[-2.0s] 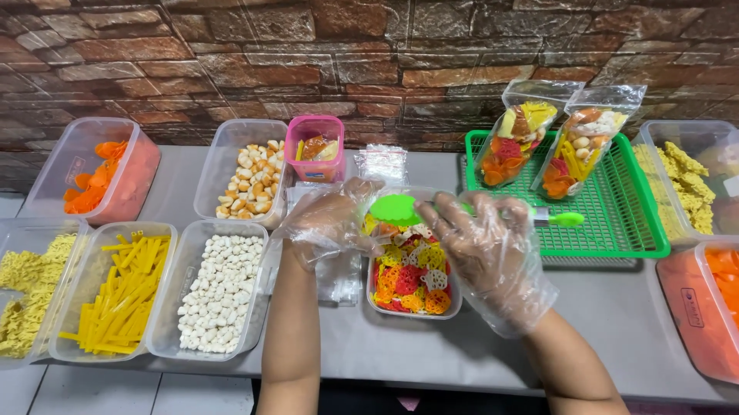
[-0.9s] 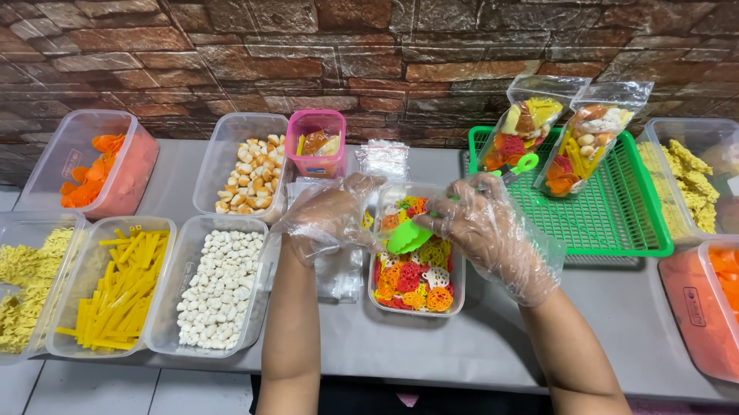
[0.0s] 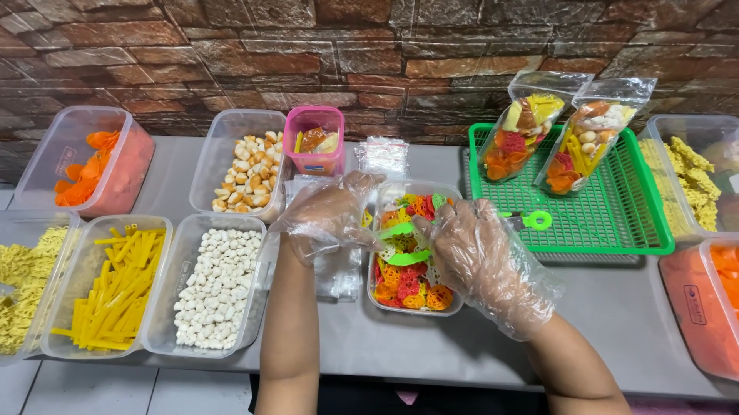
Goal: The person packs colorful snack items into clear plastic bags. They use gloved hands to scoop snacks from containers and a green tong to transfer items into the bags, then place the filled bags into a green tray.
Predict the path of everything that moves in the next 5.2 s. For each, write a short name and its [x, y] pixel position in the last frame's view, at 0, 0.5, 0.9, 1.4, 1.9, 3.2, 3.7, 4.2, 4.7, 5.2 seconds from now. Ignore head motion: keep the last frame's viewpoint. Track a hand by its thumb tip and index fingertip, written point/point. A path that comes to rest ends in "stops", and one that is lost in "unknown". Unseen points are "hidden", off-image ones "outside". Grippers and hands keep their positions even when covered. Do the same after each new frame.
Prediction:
green tongs: [413, 242] [413, 239] [414, 243] [443, 223] [418, 210] [420, 221] [433, 219] [410, 237] [422, 238] [453, 202]
left hand: [382, 245]/[382, 184] [381, 244]/[382, 183] [382, 243]/[381, 183] [381, 246]/[381, 179] [391, 262]/[397, 194] [383, 255]/[388, 185] stops
right hand: [442, 257]/[424, 227] [438, 250]/[423, 224] [441, 251]/[423, 231] [482, 219]/[463, 213] [454, 210]/[432, 201] [460, 230]/[432, 213] [477, 230]/[444, 205] [442, 243]/[418, 228] [461, 243]/[454, 245] [497, 199]/[464, 193]

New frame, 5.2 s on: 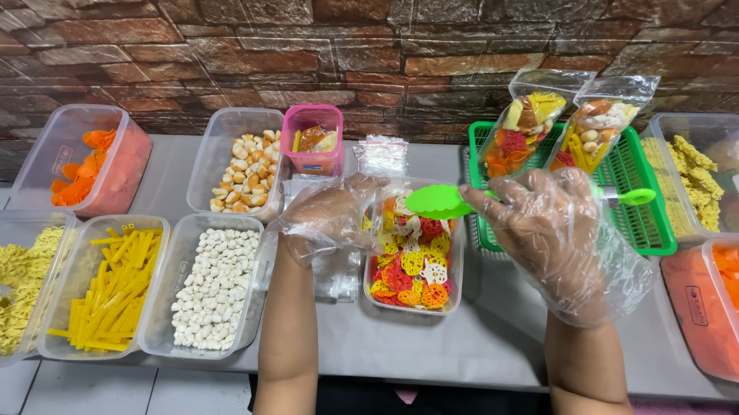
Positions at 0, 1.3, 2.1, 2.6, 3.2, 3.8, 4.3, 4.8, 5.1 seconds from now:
green tongs: [453, 202] [425, 253] [434, 222] [443, 212] [443, 219] [433, 226] stops
right hand: [498, 199]/[464, 193] [473, 256]/[468, 217] [466, 270]/[474, 263] [479, 260]/[485, 243] [475, 241]/[487, 247] [460, 262]/[470, 229] [464, 267]/[476, 258] [467, 250]/[475, 257] [464, 252]/[483, 258]

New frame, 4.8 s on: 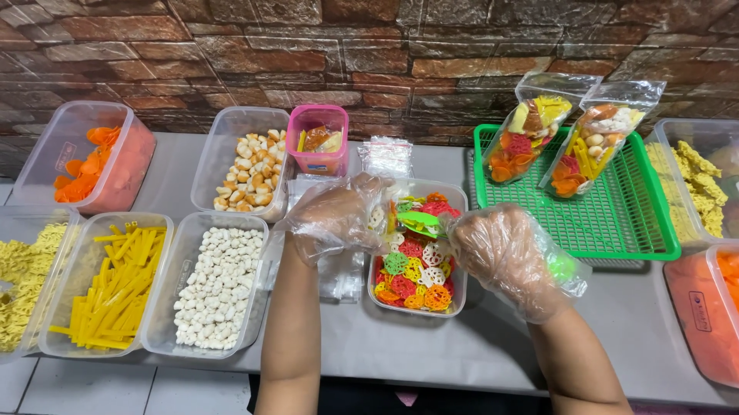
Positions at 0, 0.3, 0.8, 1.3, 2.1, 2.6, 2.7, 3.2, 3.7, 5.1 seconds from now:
green tongs: [432, 226] [436, 228] [426, 226] [425, 210] [445, 229] [452, 224] [453, 224] [454, 228] [443, 212] [452, 269]
left hand: [386, 253]/[394, 186] [387, 254]/[395, 187] [388, 253]/[392, 189] [401, 254]/[397, 183] [384, 262]/[399, 187] [387, 259]/[397, 189] [388, 258]/[397, 188] [388, 259]/[396, 188] [388, 263]/[396, 190] [386, 256]/[396, 183]
right hand: [471, 252]/[478, 259] [468, 254]/[486, 259] [457, 236]/[443, 223] [462, 210]/[442, 195] [483, 259]/[490, 258] [491, 244]/[504, 264] [492, 249]/[506, 266] [490, 247]/[490, 254] [479, 230]/[477, 239] [494, 273]/[464, 240]

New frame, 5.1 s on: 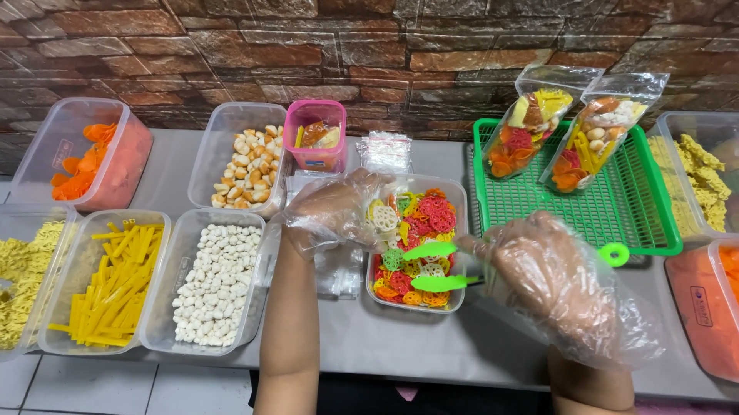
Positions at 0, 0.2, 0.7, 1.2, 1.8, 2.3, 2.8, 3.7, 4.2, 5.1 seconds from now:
green tongs: [450, 265] [432, 273] [440, 228] [422, 277] [442, 224] [430, 235] [440, 230] [443, 241] [433, 227] [448, 227]
right hand: [493, 269]/[462, 235] [457, 292]/[465, 262] [458, 261]/[466, 218] [464, 264]/[473, 242] [461, 260]/[474, 220] [464, 279]/[469, 254] [471, 259]/[485, 260] [466, 263]/[471, 234] [469, 261]/[476, 240] [462, 248]/[496, 243]

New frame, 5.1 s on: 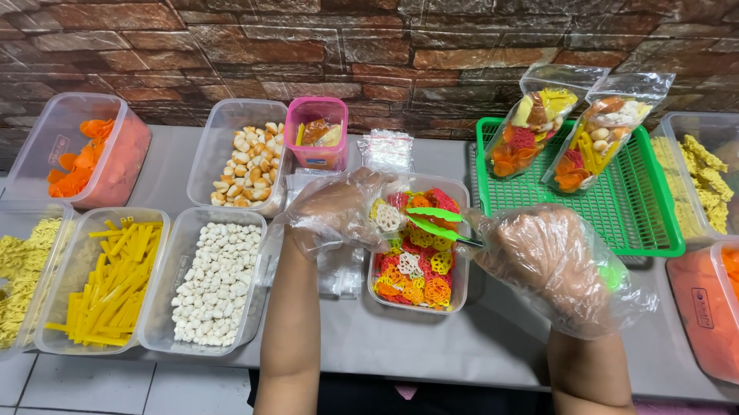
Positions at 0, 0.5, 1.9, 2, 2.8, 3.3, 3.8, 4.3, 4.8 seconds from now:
green tongs: [450, 226] [461, 226] [461, 215] [459, 221] [441, 241] [442, 239] [447, 238] [457, 222] [423, 208]
clear plastic snack bag: [376, 211] [376, 210] [317, 184] [321, 184] [360, 205] stops
left hand: [386, 252]/[394, 178] [389, 257]/[397, 182] [292, 153]/[299, 100] [333, 145]/[309, 104] [371, 234]/[390, 170] [371, 232]/[390, 171] [371, 236]/[395, 176] [378, 240]/[396, 176] [378, 245]/[400, 180]
right hand: [464, 247]/[499, 242] [495, 258]/[497, 231] [497, 248]/[487, 184] [491, 258]/[484, 190] [459, 271]/[483, 262] [472, 262]/[490, 269] [480, 260]/[498, 272] [489, 242]/[476, 212] [470, 223]/[443, 197]

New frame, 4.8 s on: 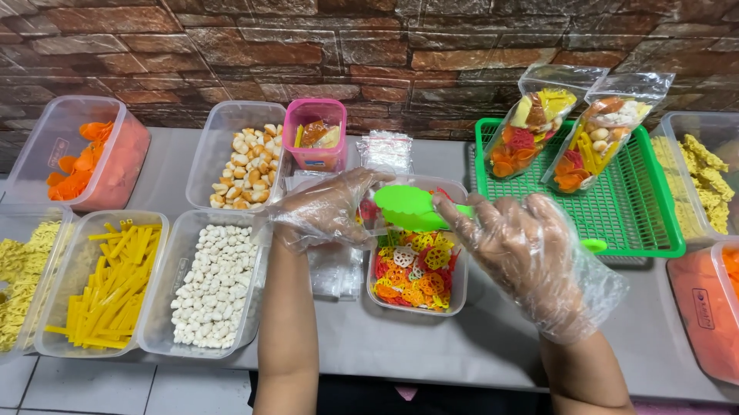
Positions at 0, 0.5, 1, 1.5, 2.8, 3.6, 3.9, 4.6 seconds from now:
green tongs: [423, 210] [447, 244] [445, 240] [434, 255] [443, 241] [427, 258] [437, 246] [457, 227]
right hand: [469, 225]/[443, 199] [466, 278]/[475, 236] [474, 266]/[490, 266] [454, 276]/[483, 276] [476, 277]/[491, 272] [454, 292]/[481, 285] [466, 274]/[482, 279] [484, 249]/[483, 219]

